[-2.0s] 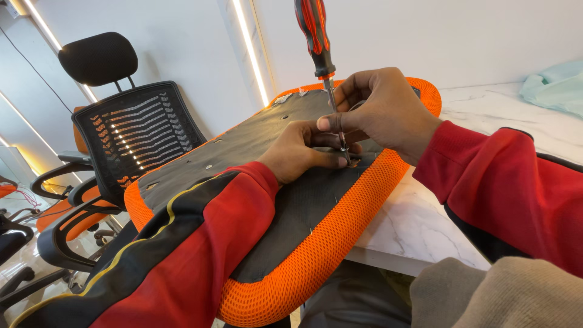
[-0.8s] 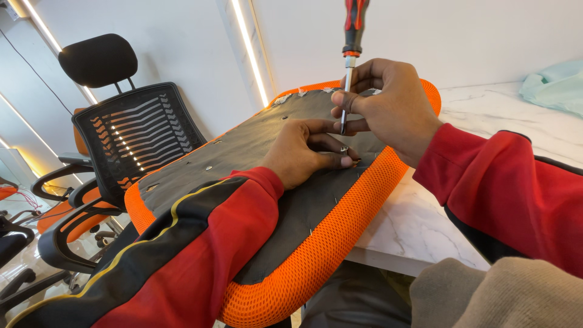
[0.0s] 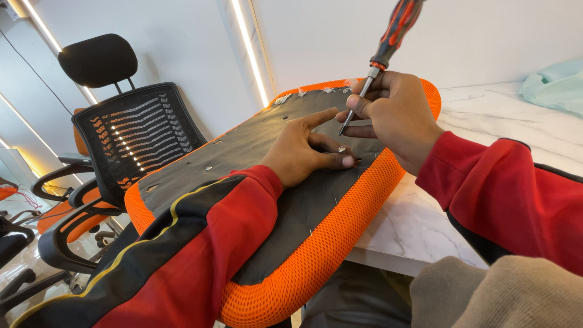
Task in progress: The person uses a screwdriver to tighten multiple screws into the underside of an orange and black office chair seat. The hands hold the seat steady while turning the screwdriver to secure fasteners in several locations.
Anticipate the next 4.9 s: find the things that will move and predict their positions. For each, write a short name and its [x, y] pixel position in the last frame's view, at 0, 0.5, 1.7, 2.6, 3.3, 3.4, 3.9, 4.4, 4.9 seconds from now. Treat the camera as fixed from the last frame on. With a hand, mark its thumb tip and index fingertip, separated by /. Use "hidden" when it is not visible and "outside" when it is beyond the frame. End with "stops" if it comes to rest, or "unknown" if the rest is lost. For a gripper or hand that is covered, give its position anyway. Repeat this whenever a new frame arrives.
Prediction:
red and black screwdriver: [381, 60] [392, 74] [379, 70] [360, 60] [348, 74] [346, 74] [339, 76] [320, 77] [324, 77]
small silver screw: [344, 153] [346, 154] [277, 152] [304, 159] [317, 155] [316, 155] [314, 158] stops
orange and black chair seat: [284, 178] [284, 178] [310, 169] [334, 173] [326, 173] [323, 173] [316, 172] stops
left hand: [348, 162]/[336, 109] [345, 165]/[334, 104] [277, 136]/[286, 131] [307, 151]/[315, 134] [323, 158]/[297, 95] [321, 158]/[294, 92] [316, 163]/[284, 93] [315, 170]/[287, 100] [317, 171]/[290, 108]
right hand: [357, 96]/[355, 93] [363, 109]/[364, 109] [370, 114]/[368, 112] [346, 99]/[343, 100] [330, 106]/[329, 105] [328, 107]/[327, 106] [323, 111]/[322, 110] [311, 117]/[312, 112] [313, 118]/[313, 112]

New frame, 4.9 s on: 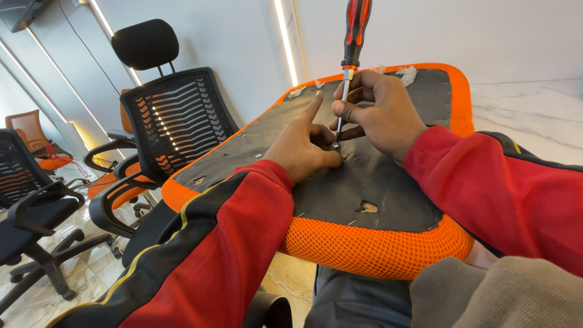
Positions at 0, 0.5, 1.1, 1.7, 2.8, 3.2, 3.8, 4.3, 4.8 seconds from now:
red and black screwdriver: [351, 59] [347, 56] [335, 59] [330, 61] [331, 61] [322, 65] [325, 64] [331, 62] [337, 60]
left hand: [335, 159]/[312, 92] [336, 159]/[326, 95] [337, 159]/[338, 92] [339, 160]/[343, 103] [335, 156]/[341, 106] [341, 160]/[340, 112] [340, 157]/[348, 132] [341, 158]/[338, 144] [339, 157]/[342, 136]
right hand: [335, 103]/[336, 97] [334, 101]/[332, 94] [331, 107]/[327, 97] [322, 115]/[332, 101] [332, 106]/[325, 102] [328, 108]/[322, 94] [328, 112]/[329, 96] [322, 117]/[336, 100] [327, 110]/[327, 111]

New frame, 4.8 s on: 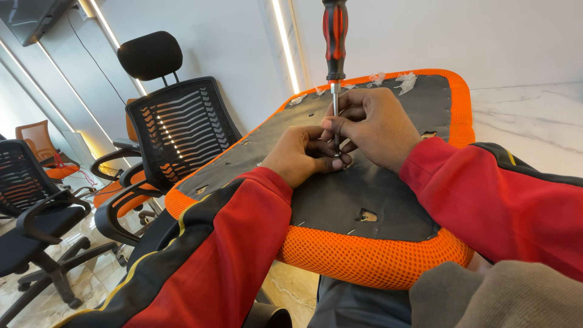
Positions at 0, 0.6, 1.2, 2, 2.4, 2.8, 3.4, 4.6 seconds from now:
red and black screwdriver: [336, 72] [330, 73] [335, 72] [335, 75] [325, 75] [332, 74] [333, 75] [325, 79]
right hand: [327, 120]/[327, 120] [330, 121]/[336, 118] [328, 124]/[338, 107] [334, 120]/[327, 112] stops

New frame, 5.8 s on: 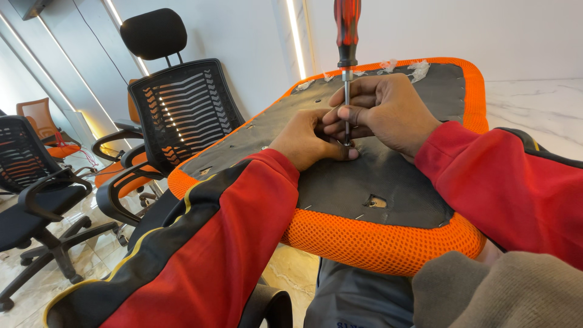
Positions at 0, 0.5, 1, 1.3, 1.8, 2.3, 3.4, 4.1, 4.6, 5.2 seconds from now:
red and black screwdriver: [347, 60] [343, 62] [339, 65] [317, 69] [334, 63] [348, 64] stops
left hand: [350, 154]/[353, 131] [357, 157]/[352, 135] [347, 152]/[355, 115] [342, 146]/[353, 128] [346, 151]/[353, 130] [352, 154]/[344, 142] [348, 154]/[352, 124] [349, 154]/[354, 136] [356, 157]/[354, 138] [344, 153]/[358, 133]
right hand: [341, 109]/[333, 103] [339, 109]/[343, 103] [345, 107]/[341, 93] [342, 114]/[336, 95] [335, 114]/[337, 104] [338, 109]/[337, 111] [345, 102]/[335, 105] [346, 106]/[343, 105] [343, 107]/[347, 103] [345, 112]/[341, 104]

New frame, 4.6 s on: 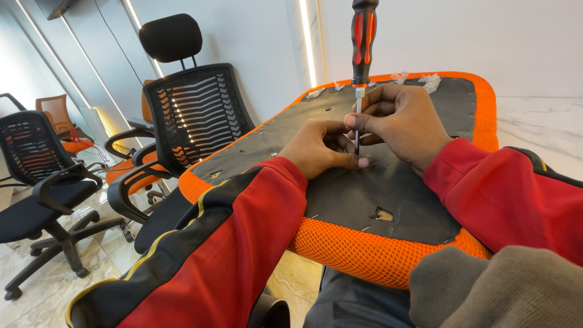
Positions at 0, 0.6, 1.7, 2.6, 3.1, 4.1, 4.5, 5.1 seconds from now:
red and black screwdriver: [361, 77] [358, 78] [346, 78] [357, 76] [351, 79] stops
left hand: [362, 165]/[360, 146] [350, 160]/[364, 141] [355, 163]/[360, 140] [358, 164]/[361, 142] [357, 164]/[359, 145] [356, 163]/[360, 144] [358, 164]/[362, 144] [349, 160]/[355, 145]
right hand: [351, 116]/[355, 112] [353, 121]/[349, 112] [354, 118]/[341, 107] [352, 118]/[340, 113] [348, 124]/[353, 116] [349, 119]/[350, 114] [350, 119]/[353, 110] [352, 118]/[345, 110]

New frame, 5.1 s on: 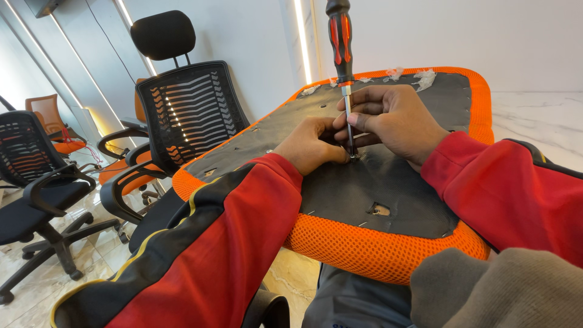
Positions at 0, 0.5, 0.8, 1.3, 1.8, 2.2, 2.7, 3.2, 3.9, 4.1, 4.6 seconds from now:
red and black screwdriver: [345, 76] [347, 75] [341, 77] [348, 75] [343, 77] [362, 76] [344, 78] [328, 84] [339, 80] [349, 78] [348, 78]
left hand: [346, 157]/[352, 142] [352, 159]/[354, 144] [354, 158]/[355, 144] [355, 157]/[359, 140] [353, 158]/[356, 143] [346, 156]/[355, 138] [351, 162]/[353, 144] [357, 163]/[351, 142] [352, 160]/[350, 146] stops
right hand: [348, 115]/[341, 106] [348, 116]/[339, 108] [347, 117]/[337, 103] [352, 112]/[338, 103] [346, 116]/[344, 111] [357, 110]/[341, 105] [347, 118]/[342, 104] [343, 122]/[339, 109] [337, 124]/[344, 115] [337, 122]/[345, 113] [345, 119]/[347, 116]

